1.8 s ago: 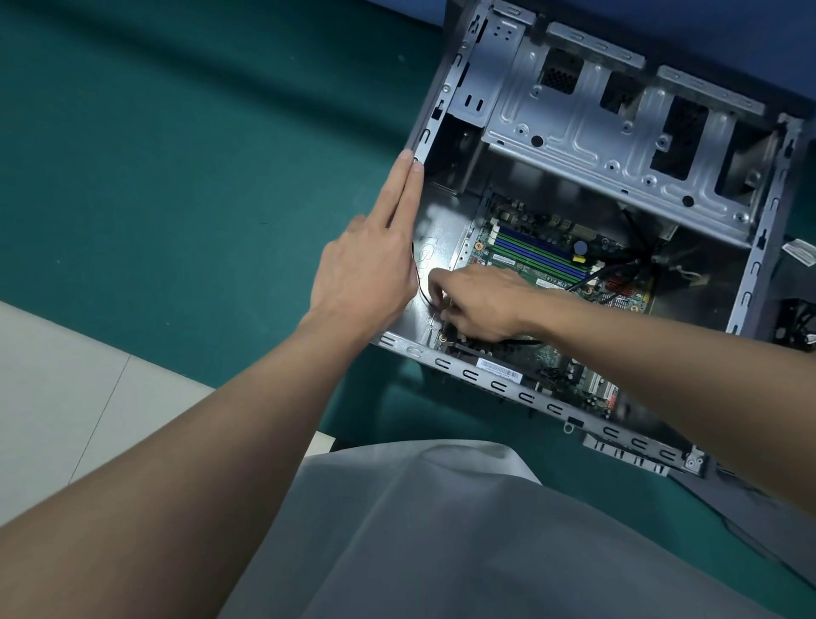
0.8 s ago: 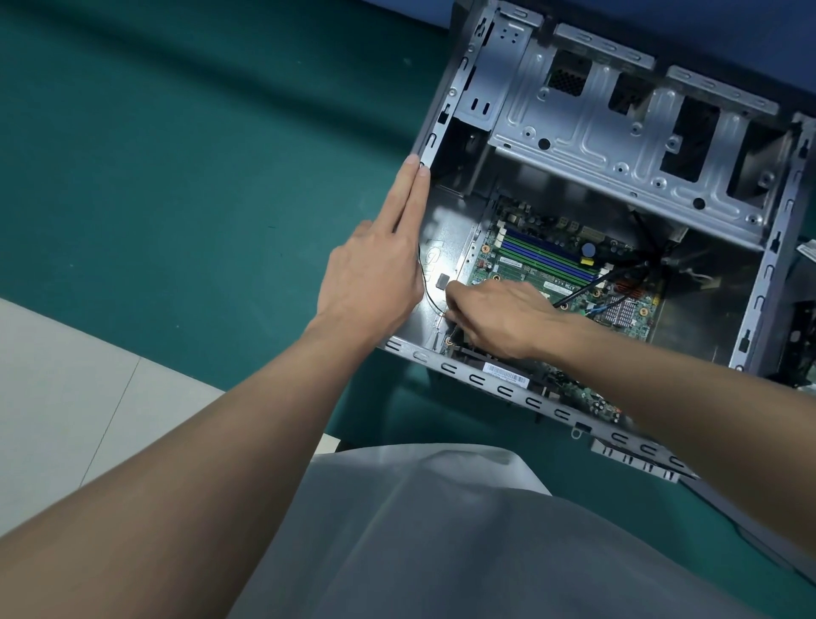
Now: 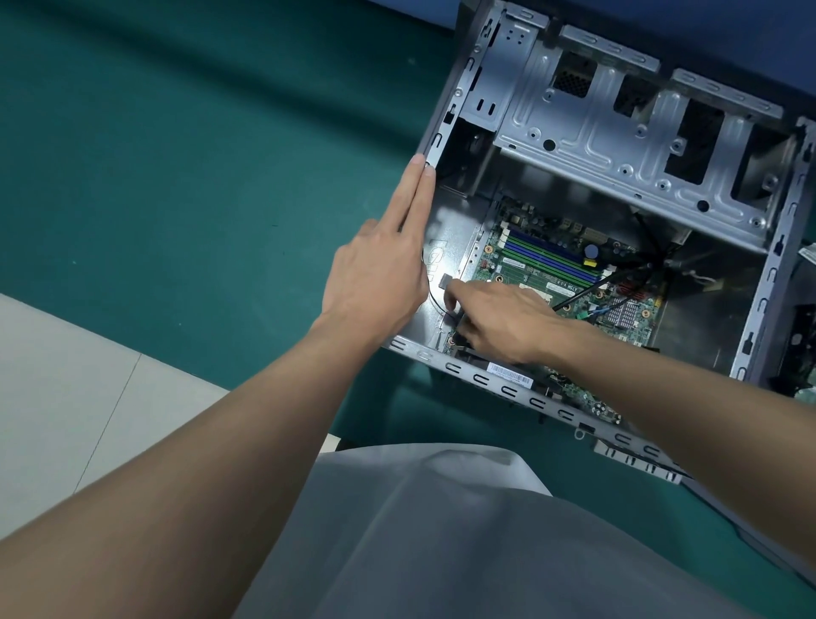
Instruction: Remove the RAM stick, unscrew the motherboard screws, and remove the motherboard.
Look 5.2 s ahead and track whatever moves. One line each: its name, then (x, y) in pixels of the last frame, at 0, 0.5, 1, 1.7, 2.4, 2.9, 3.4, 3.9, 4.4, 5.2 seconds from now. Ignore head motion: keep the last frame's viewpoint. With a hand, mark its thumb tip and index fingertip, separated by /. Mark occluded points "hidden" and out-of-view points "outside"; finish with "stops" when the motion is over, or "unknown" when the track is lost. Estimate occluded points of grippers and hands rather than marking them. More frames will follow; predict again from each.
slim silver screwdriver: hidden hidden hidden (552, 272) outside (746, 378) (736, 400) (731, 395) (743, 425) (467, 413)
left hand: (413, 260)/(424, 167) (412, 259)/(425, 166) (412, 260)/(425, 167) (462, 260)/(456, 203) outside (764, 426)/(793, 415) (754, 410)/(775, 398) (772, 422)/(794, 357) (508, 404)/(513, 352) (459, 396)/(465, 398)
right hand: (453, 317)/(459, 311) (453, 306)/(467, 302) (464, 314)/(456, 309) (538, 258)/(549, 243) outside (745, 385)/(725, 381) (731, 415)/(719, 414) (728, 411)/(714, 405) (733, 451)/(719, 437) (464, 424)/(452, 423)

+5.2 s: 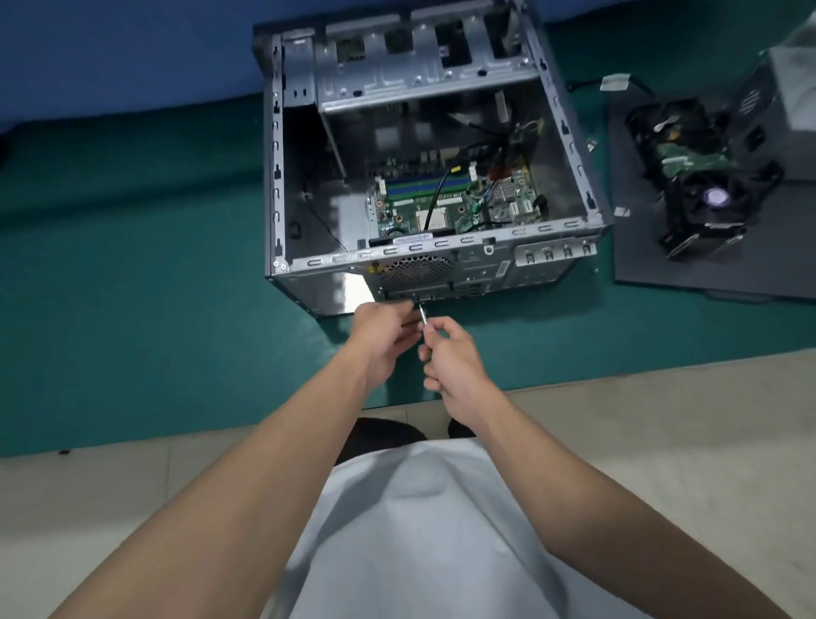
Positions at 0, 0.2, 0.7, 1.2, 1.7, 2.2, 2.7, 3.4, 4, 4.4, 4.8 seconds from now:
slim silver screwdriver: (423, 318) (422, 322) (422, 334) (420, 325) (423, 338) (422, 321) (416, 327) stops
left hand: (409, 307)/(417, 309) (416, 311)/(423, 305) (420, 305)/(423, 307) (422, 304)/(421, 307) (421, 310)/(421, 307) (428, 311)/(423, 304) (428, 311)/(423, 306) (422, 308)/(428, 311) stops
right hand: (427, 327)/(415, 330) (422, 324)/(413, 328) (421, 322)/(414, 328) (419, 321)/(415, 324) (413, 319)/(407, 324) (421, 322)/(409, 332) (425, 354)/(413, 358) (416, 349)/(407, 355) (417, 354)/(406, 361) (417, 349)/(405, 354) (419, 349)/(405, 348)

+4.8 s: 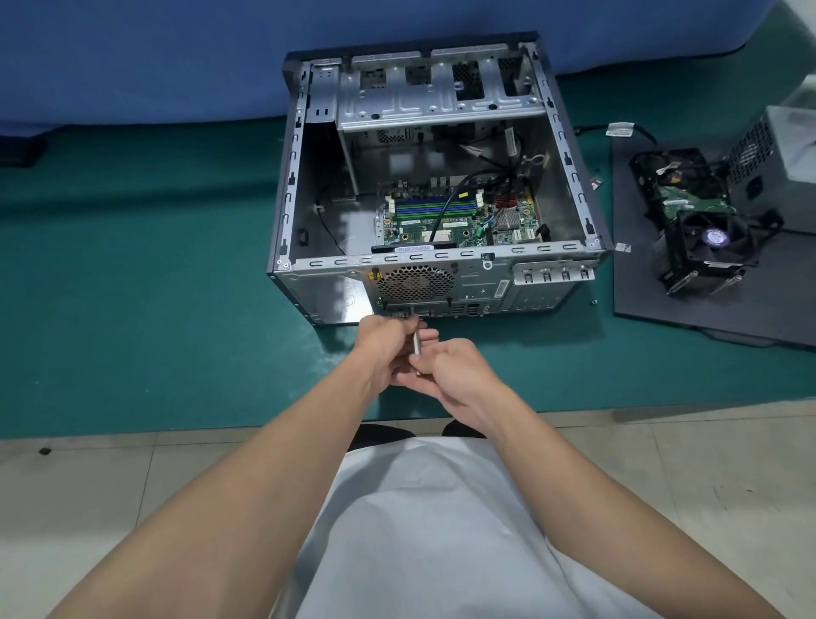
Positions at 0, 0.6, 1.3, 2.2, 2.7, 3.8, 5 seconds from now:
slim silver screwdriver: (416, 343) (410, 347) (418, 343) (604, 308) (582, 247) hidden hidden
short black port cable with white tag: hidden hidden hidden (478, 245) (478, 245) hidden (435, 214)
left hand: (421, 318)/(424, 328) (416, 324)/(417, 326) (426, 325)/(415, 326) (466, 219)/(446, 228) (469, 217)/(444, 250) (338, 211)/(339, 219) (409, 198)/(411, 196)
right hand: (412, 361)/(398, 360) (410, 365)/(396, 362) (416, 360)/(418, 358) (636, 320)/(632, 319) (594, 263)/(607, 252) (381, 270)/(395, 281) (431, 206)/(422, 212)

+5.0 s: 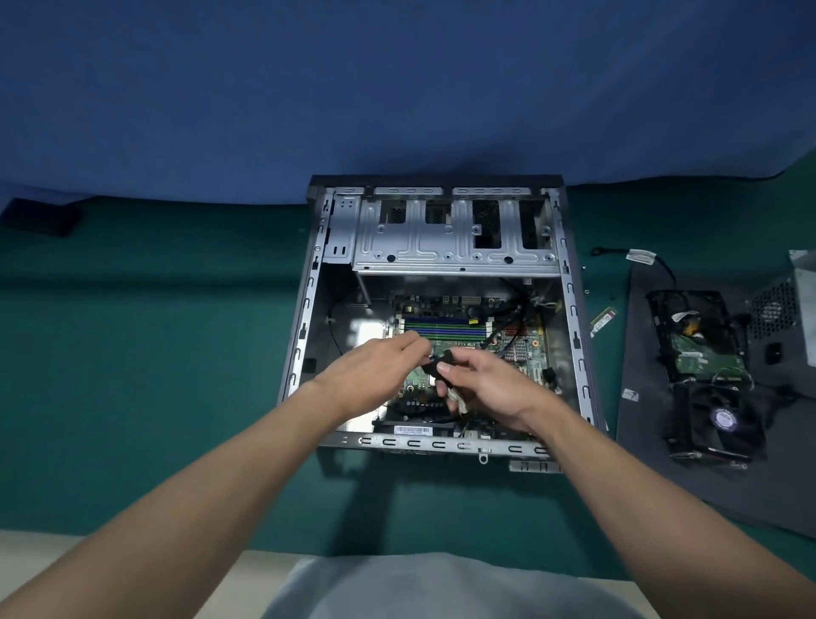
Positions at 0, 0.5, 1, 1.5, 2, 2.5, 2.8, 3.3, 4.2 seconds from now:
green motherboard: (469, 352) (469, 352) (469, 352) (469, 352) (469, 352) (456, 369) (455, 371) (455, 367) (463, 359)
short black port cable with white tag: (440, 374) (428, 366) (452, 406) (480, 399) (437, 405) (431, 409) (431, 409) (431, 409) (392, 372)
left hand: (415, 359)/(418, 359) (408, 331)/(397, 366) (478, 335)/(465, 333) (576, 341)/(548, 327) (407, 338)/(398, 323) (377, 326)/(394, 309) (398, 329)/(398, 313) (398, 325)/(392, 317) (367, 394)/(373, 392)
right hand: (436, 369)/(427, 369) (424, 364)/(419, 359) (488, 327)/(476, 330) (591, 333)/(589, 339) (602, 388)/(592, 391) (482, 335)/(484, 313) (496, 329)/(486, 319) (496, 322)/(492, 315) (398, 404)/(398, 397)

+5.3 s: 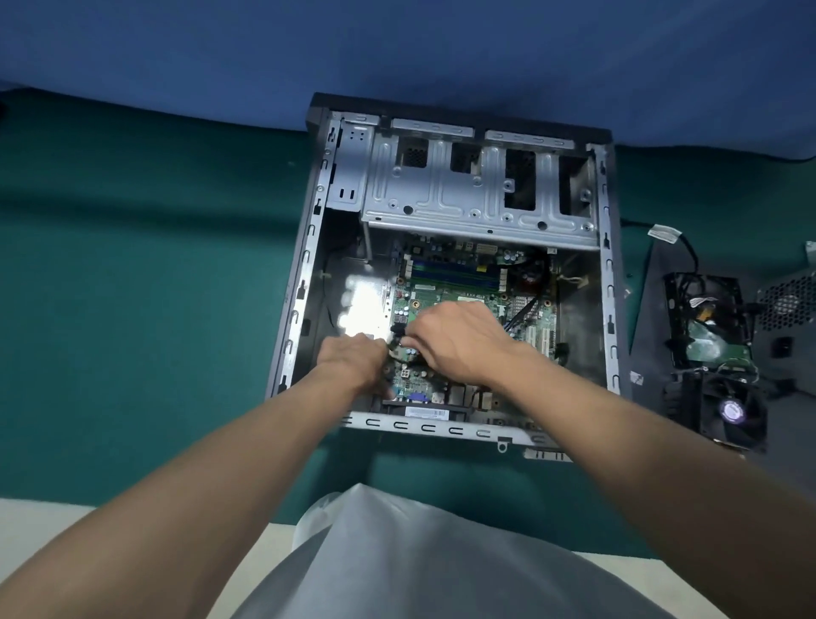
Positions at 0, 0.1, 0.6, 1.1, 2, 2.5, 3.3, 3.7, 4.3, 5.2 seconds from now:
green motherboard: (472, 319) (472, 319) (472, 319) (472, 319) (472, 319) (476, 328) (489, 303) (475, 310) (581, 324) outside
short black port cable with white tag: (405, 345) (429, 328) (728, 316) (631, 368) stops
long black case cables: (520, 316) (512, 321) (478, 337) (456, 312) (461, 327) (461, 326) hidden hidden (383, 275) (383, 275)
left hand: (397, 388)/(377, 365) (402, 382)/(380, 356) (405, 373)/(390, 360) (428, 333)/(416, 337) (415, 299)/(408, 313) (413, 287)/(409, 302) (443, 317)/(437, 268) (417, 295)/(418, 269) (358, 153)/(404, 243) (639, 378)/(600, 312)
right hand: (399, 329)/(427, 348) (420, 299)/(432, 316) (754, 307)/(740, 308) (613, 383)/(610, 386) (488, 397)/(508, 402) (464, 377)/(486, 382) (479, 283)/(499, 298) (433, 302)/(453, 294) (639, 275)/(651, 292) outside

